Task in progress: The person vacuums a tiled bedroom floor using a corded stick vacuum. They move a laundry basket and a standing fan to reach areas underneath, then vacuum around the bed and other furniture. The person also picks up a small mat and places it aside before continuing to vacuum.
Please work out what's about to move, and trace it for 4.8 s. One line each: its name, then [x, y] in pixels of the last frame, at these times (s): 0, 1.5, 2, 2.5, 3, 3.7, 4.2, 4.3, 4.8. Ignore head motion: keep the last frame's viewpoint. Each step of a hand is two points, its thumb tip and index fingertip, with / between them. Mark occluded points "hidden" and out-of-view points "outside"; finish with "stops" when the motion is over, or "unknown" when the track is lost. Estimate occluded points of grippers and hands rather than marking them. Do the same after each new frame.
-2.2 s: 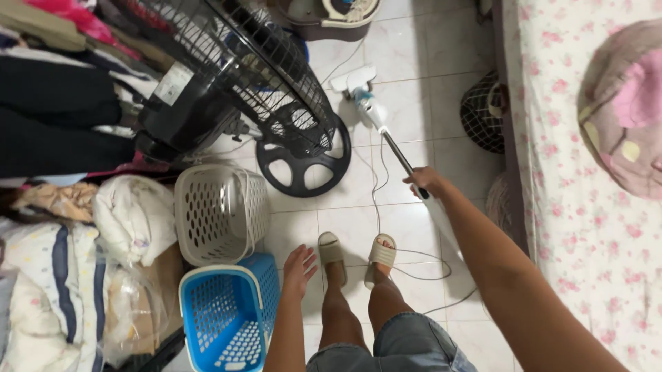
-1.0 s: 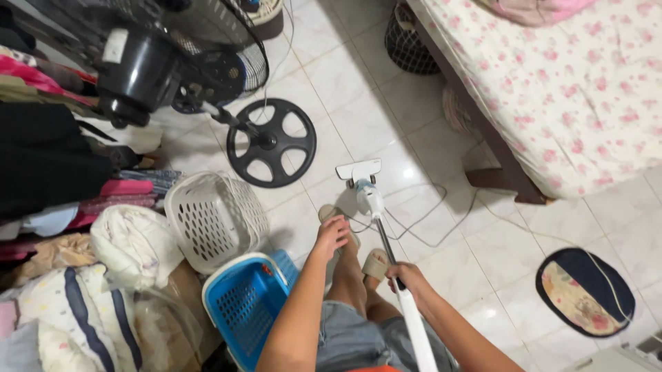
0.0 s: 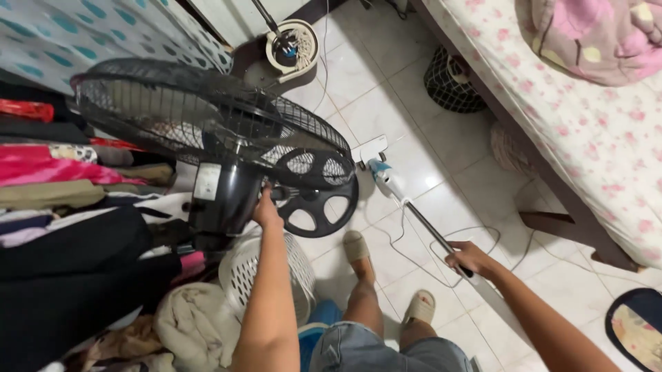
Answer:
white corded stick vacuum: [408, 204] [388, 169] [409, 185] [428, 214] [444, 257] [435, 236] [427, 246] [422, 239] [340, 202]
black standing fan: [259, 188] [269, 262] [268, 251] [264, 188] [333, 95] [420, 57] [393, 67] [391, 69] [403, 81]
left hand: [269, 184]/[260, 186] [266, 276]/[267, 267] [277, 255]/[275, 249] [269, 187]/[257, 190] [356, 84]/[344, 81] [452, 46]/[432, 35] [415, 62]/[401, 60] [413, 65]/[399, 68] [330, 208]/[329, 202]
right hand: [450, 260]/[447, 242] [446, 204]/[441, 190] [461, 225]/[457, 218] [463, 279]/[459, 266] [472, 329]/[470, 310] [463, 308]/[461, 291] [465, 308]/[459, 290] [458, 302]/[454, 287] [368, 245]/[366, 245]

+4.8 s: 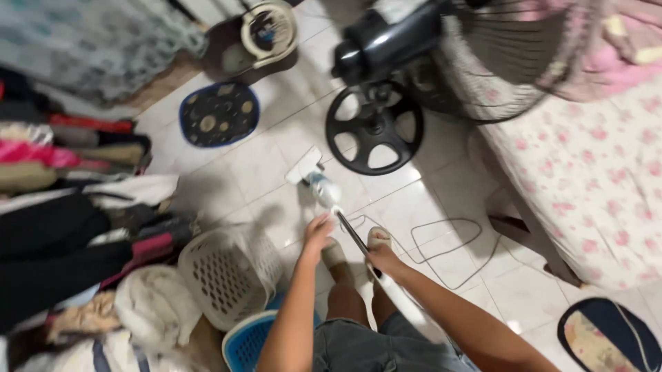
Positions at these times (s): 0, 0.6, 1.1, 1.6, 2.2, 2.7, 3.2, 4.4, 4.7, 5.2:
white corded stick vacuum: [339, 214] [269, 180] [282, 255] [252, 244] [197, 226] [135, 201] [162, 198] [141, 136] [168, 138] [123, 106]
left hand: [330, 220]/[328, 214] [259, 268]/[260, 265] [241, 283]/[242, 278] [244, 276]/[250, 273] [232, 273]/[237, 269] [222, 269]/[228, 265] [219, 264]/[227, 264] [248, 214]/[251, 212] [254, 215]/[258, 215] [246, 217]/[251, 219]
right hand: [367, 257]/[365, 257] [298, 214]/[299, 218] [322, 286]/[325, 288] [296, 257]/[302, 263] [238, 244]/[241, 244] [180, 218]/[183, 210] [203, 228]/[204, 218] [177, 150]/[180, 153] [199, 167]/[200, 163] [150, 137]/[152, 139]

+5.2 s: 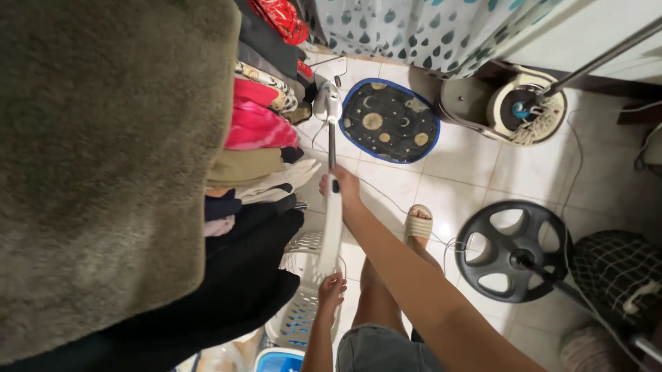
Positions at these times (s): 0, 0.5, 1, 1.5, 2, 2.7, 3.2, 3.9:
white corded stick vacuum: [332, 125] [356, 153] [330, 130] [339, 168] [389, 256] [480, 251] [484, 168] [434, 167]
left hand: [341, 276]/[341, 277] [345, 235]/[346, 231] [341, 262]/[342, 260] [332, 268]/[332, 262] [356, 260]/[356, 257] [402, 265]/[401, 263] [377, 203]/[377, 203] [351, 168]/[350, 170]
right hand: [333, 170]/[333, 172] [351, 199]/[343, 204] [324, 155]/[323, 158] [349, 214]/[348, 211] [418, 312]/[411, 298] [477, 299]/[475, 293] [451, 206]/[451, 205] [383, 185]/[382, 188]

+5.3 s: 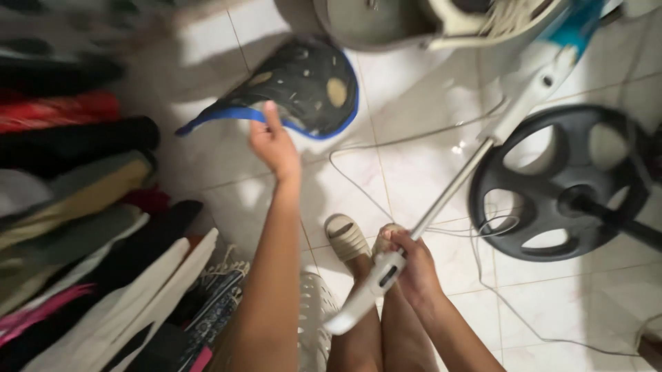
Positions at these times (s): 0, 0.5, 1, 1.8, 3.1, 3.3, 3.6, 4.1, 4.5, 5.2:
white corded stick vacuum: [488, 143] [538, 177] [553, 170] [480, 296] [393, 369] outside [319, 322] [229, 254] [184, 223] [356, 361]
dark moon-patterned mat with blue trim: [290, 91] [216, 144] [186, 118] [236, 242] [325, 323] [299, 322] [301, 330] [253, 298] [305, 337] [285, 314]
left hand: [270, 104]/[274, 110] [236, 129]/[233, 136] [218, 141]/[215, 148] [217, 202]/[225, 195] [327, 306]/[321, 299] [315, 303]/[312, 301] [295, 301]/[294, 301] [291, 295]/[290, 292] [287, 298]/[278, 295] [281, 281]/[282, 286]
right hand: [394, 234]/[392, 237] [456, 283]/[454, 280] [481, 302]/[479, 278] outside outside outside outside [245, 344]/[242, 342] [175, 277]/[170, 286] outside

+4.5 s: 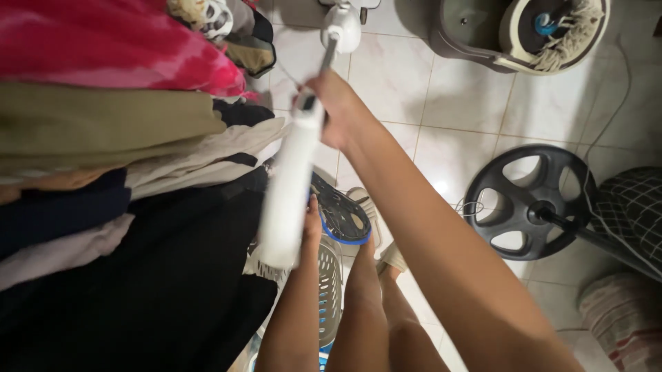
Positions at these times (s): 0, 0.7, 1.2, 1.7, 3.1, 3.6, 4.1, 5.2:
white corded stick vacuum: [333, 43] [382, 201] [337, 146] [261, 27] [362, 102] [342, 97] [379, 182] [434, 136]
dark moon-patterned mat with blue trim: [333, 207] [318, 185] [318, 186] [331, 195] [312, 177] [257, 147] [256, 55] [311, 45]
left hand: [313, 194]/[305, 193] [311, 181]/[308, 188] [309, 188]/[306, 192] [300, 182]/[299, 186] [290, 173]/[288, 178] [229, 114]/[230, 120] [236, 62]/[240, 61] [419, 157]/[417, 161]
right hand: [304, 86]/[301, 89] [420, 317]/[411, 299] [340, 232]/[338, 231] [256, 117]/[256, 122] [364, 207]/[356, 194] [353, 198]/[349, 193] [392, 288]/[384, 277] [430, 211]/[416, 200]

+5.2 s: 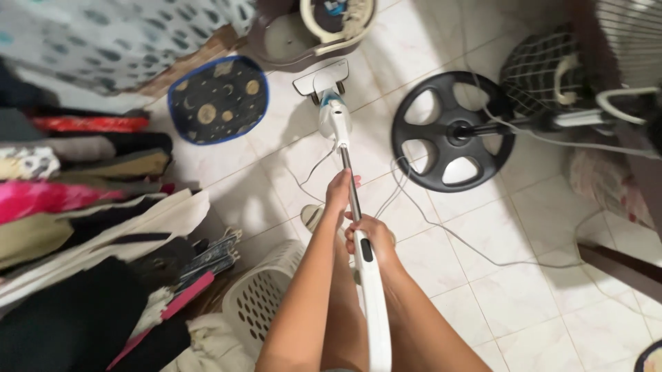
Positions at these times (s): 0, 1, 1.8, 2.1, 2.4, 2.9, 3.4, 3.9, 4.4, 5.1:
white corded stick vacuum: [344, 151] [468, 56] outside outside outside [477, 71] [522, 69] [518, 76] [426, 115] [447, 45]
left hand: [350, 171]/[355, 173] [475, 102]/[465, 98] [467, 38]/[459, 33] [461, 15]/[455, 14] [475, 3]/[470, 6] [448, 106]/[445, 96] [486, 95]/[485, 87] [487, 103]/[487, 99] [399, 154]/[399, 147] [336, 87]/[335, 85]
right hand: [358, 226]/[348, 219] [481, 150]/[469, 147] [475, 46]/[467, 44] [470, 12]/[464, 9] outside [446, 113]/[440, 105] [488, 97]/[485, 87] [482, 109]/[480, 102] [387, 173]/[386, 164] [411, 135]/[409, 128]

